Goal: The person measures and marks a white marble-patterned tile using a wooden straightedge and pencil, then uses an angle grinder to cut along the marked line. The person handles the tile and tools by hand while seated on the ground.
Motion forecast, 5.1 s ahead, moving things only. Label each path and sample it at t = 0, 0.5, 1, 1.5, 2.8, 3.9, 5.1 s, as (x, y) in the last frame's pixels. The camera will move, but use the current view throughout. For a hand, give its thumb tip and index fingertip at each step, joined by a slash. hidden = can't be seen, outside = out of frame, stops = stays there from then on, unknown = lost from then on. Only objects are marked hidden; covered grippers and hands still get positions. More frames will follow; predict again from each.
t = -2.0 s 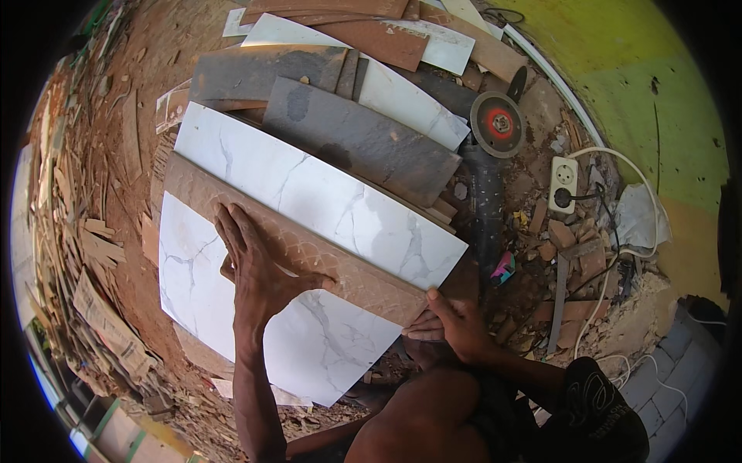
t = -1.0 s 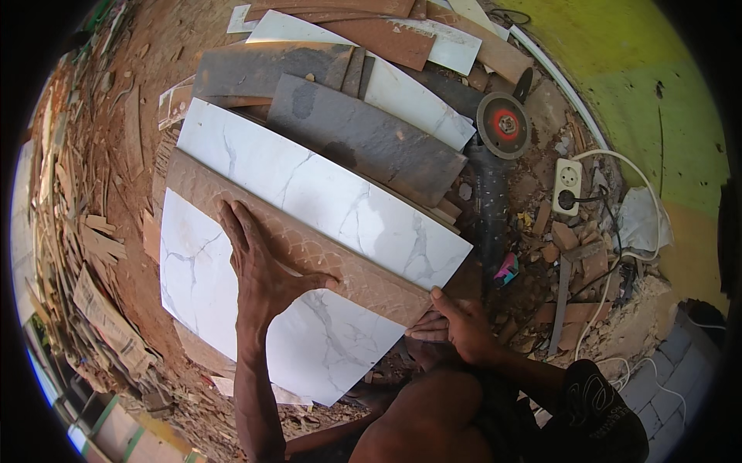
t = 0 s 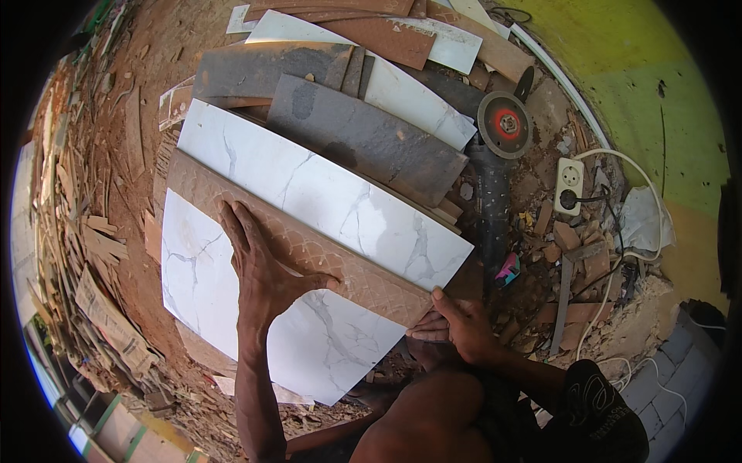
right hand: (440, 287)/(419, 311) (440, 287)/(420, 311) (437, 286)/(419, 305) (442, 288)/(427, 302) (468, 303)/(456, 297) (461, 307)/(456, 299) (468, 306)/(461, 295)

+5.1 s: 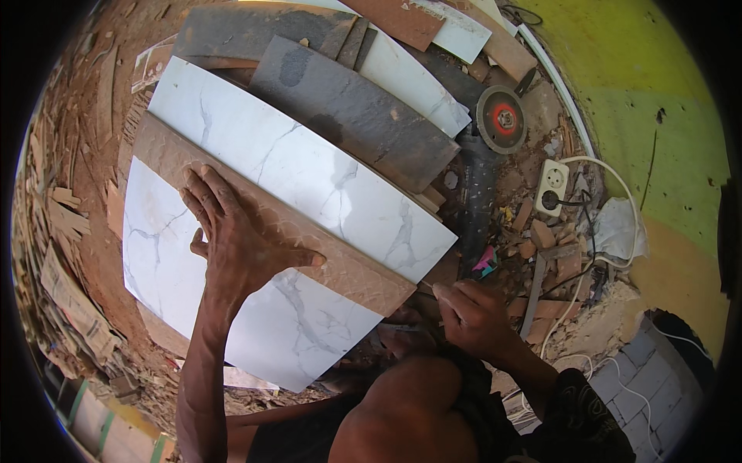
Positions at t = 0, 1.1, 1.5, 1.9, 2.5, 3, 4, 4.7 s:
small thin pencil: (428, 286) (414, 283) (413, 280) (418, 284) (422, 288) (415, 284) (418, 286) (394, 274)
right hand: (446, 297)/(439, 286) (429, 298)/(421, 284) (429, 298)/(423, 285) (431, 299)/(424, 285) (440, 301)/(433, 290) (430, 300)/(424, 287) (432, 301)/(425, 288) (415, 295)/(408, 280)

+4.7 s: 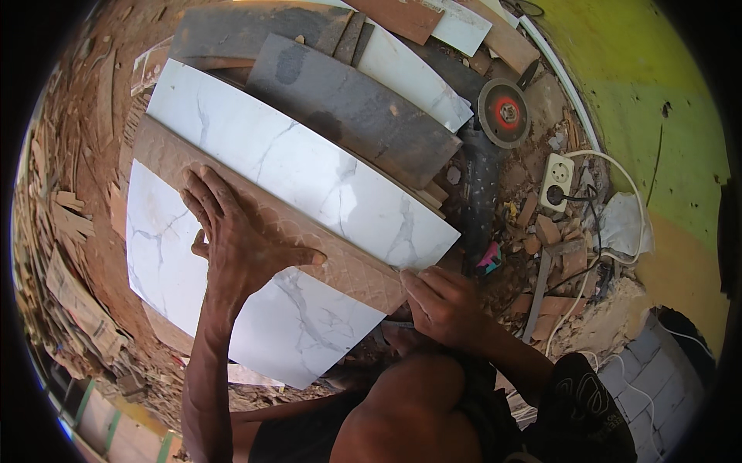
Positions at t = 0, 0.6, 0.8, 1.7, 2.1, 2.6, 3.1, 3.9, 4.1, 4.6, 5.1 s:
small thin pencil: (398, 270) (401, 271) (408, 274) (398, 265) (394, 264) (377, 255) (381, 257) (365, 246) (370, 251) (351, 241) (345, 235)
right hand: (418, 290)/(411, 275) (420, 288)/(413, 274) (424, 290)/(417, 276) (412, 284)/(403, 268) (409, 283)/(400, 266) (397, 280)/(389, 259) (397, 276)/(388, 257) (385, 270)/(376, 250) (385, 269)/(375, 250) (374, 266)/(363, 246) (365, 260)/(355, 240)

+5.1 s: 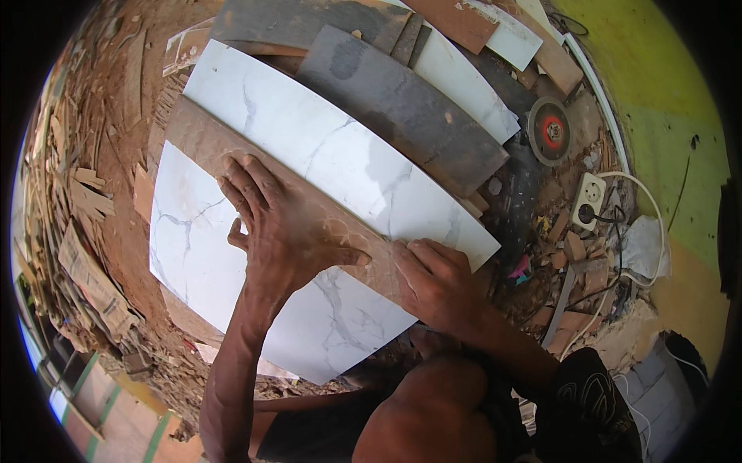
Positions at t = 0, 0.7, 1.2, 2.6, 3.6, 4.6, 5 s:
small thin pencil: (388, 240) (383, 237) (367, 223) (347, 208) (363, 224) (365, 225) (351, 215)
right hand: (406, 266)/(399, 246) (399, 260)/(391, 240) (385, 251)/(376, 228) (361, 243)/(355, 228) (375, 258)/(362, 234) (378, 246)/(373, 226) (368, 243)/(359, 221)

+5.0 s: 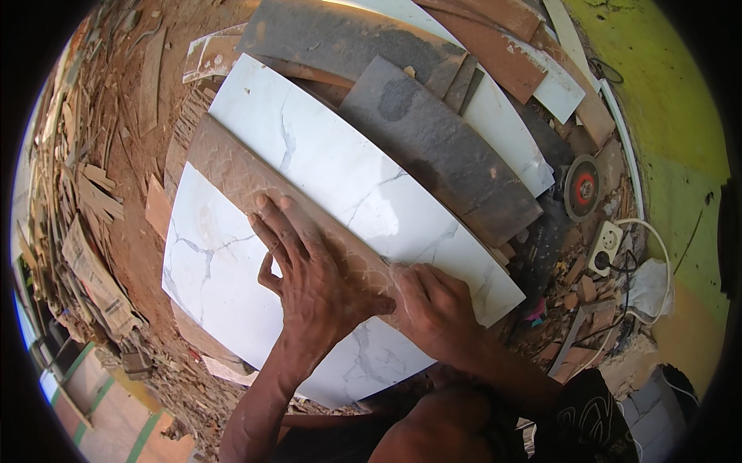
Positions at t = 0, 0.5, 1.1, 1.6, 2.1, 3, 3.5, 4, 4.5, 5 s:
small thin pencil: (387, 263) (374, 251) (359, 238) (369, 247) (336, 217) hidden hidden hidden hidden hidden
left hand: (385, 301)/(286, 205) (384, 292)/(293, 207) (372, 285)/(287, 204) (381, 285)/(290, 207) (382, 288)/(294, 204) (388, 296)/(302, 203) (390, 303)/(314, 199) (393, 303)/(319, 199) (392, 300)/(308, 205) (388, 295)/(304, 205)
right hand: (403, 291)/(397, 270) (392, 287)/(381, 261) (381, 275)/(369, 255) (380, 275)/(372, 260) (358, 257)/(349, 240) (314, 225)/(317, 212) (285, 209)/(298, 198) (270, 182)/(279, 169) (244, 148)/(245, 140) (230, 133)/(233, 127)

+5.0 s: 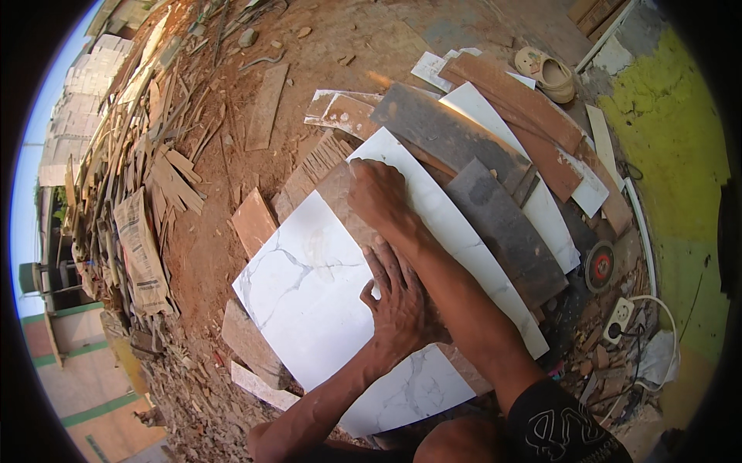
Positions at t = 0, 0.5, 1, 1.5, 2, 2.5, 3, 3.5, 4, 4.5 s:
left hand: (445, 336)/(401, 252) (446, 335)/(398, 252) (449, 341)/(417, 252) (443, 340)/(417, 258) (440, 335)/(410, 255) (445, 345)/(416, 255) (449, 346)/(409, 255) (449, 345)/(409, 256) (449, 344)/(401, 256) (448, 339)/(399, 255)
right hand: (354, 180)/(357, 176) (357, 172)/(359, 171) (389, 247)/(396, 236) (376, 221)/(378, 212) (370, 200)/(370, 188) (384, 236)/(394, 220) (378, 229)/(381, 211) (380, 213)/(377, 201) (376, 203)/(373, 194) (359, 184)/(356, 175)

